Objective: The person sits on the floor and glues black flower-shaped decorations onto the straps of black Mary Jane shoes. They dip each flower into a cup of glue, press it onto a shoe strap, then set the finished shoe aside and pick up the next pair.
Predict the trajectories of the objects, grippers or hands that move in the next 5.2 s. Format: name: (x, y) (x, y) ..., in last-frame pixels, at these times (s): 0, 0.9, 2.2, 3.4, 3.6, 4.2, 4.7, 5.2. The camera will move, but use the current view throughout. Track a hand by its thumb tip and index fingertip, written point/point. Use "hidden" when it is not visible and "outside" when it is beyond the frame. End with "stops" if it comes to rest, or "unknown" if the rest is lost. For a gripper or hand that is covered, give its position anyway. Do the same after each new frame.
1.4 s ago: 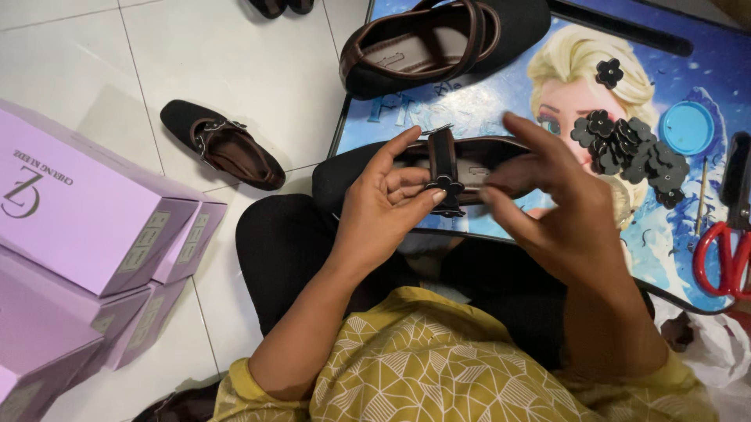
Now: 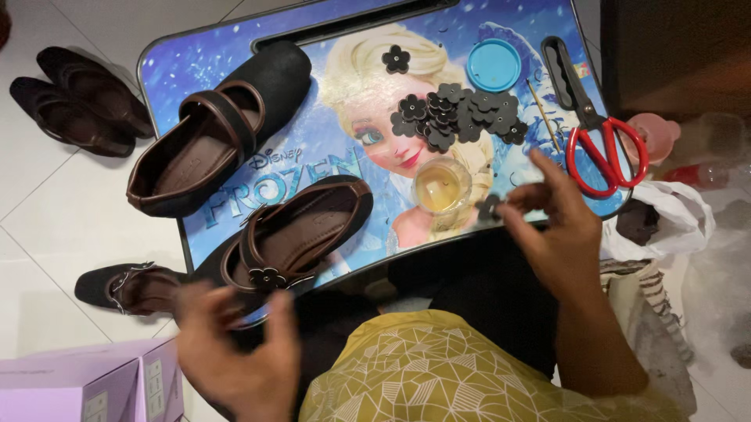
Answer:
black Mary Jane shoe with flower on strap: (282, 246) (282, 246) (282, 246) (282, 246) (282, 246) (282, 246) (287, 238) (302, 261)
black flower decoration: (489, 210) (393, 287) (402, 266) (400, 273) (400, 277) (371, 294) (312, 253) (328, 285)
left hand: (292, 289)/(211, 278) (393, 289)/(394, 273) (389, 287)/(375, 227) (383, 291)/(359, 233) (381, 295)/(360, 236) (331, 306)/(336, 278) (263, 236)/(236, 201) (295, 284)/(281, 243)
right hand: (494, 215)/(522, 157) (420, 223)/(433, 191) (429, 279)/(407, 267) (431, 300)/(407, 288) (452, 291)/(432, 280) (391, 282)/(378, 246) (333, 253)/(320, 199) (353, 282)/(340, 229)

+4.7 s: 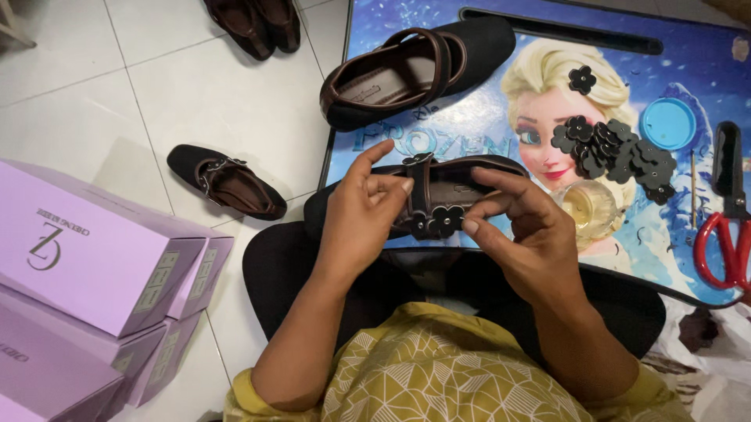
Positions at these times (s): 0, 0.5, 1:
black Mary Jane shoe with flower on strap: (420, 197) (425, 224) (424, 225)
black flower decoration: (447, 219) (444, 254) (443, 255)
left hand: (408, 185)/(390, 144) (422, 239)/(417, 199) (437, 259)/(413, 197)
right hand: (469, 228)/(480, 175) (466, 262)/(474, 210) (461, 264)/(473, 214)

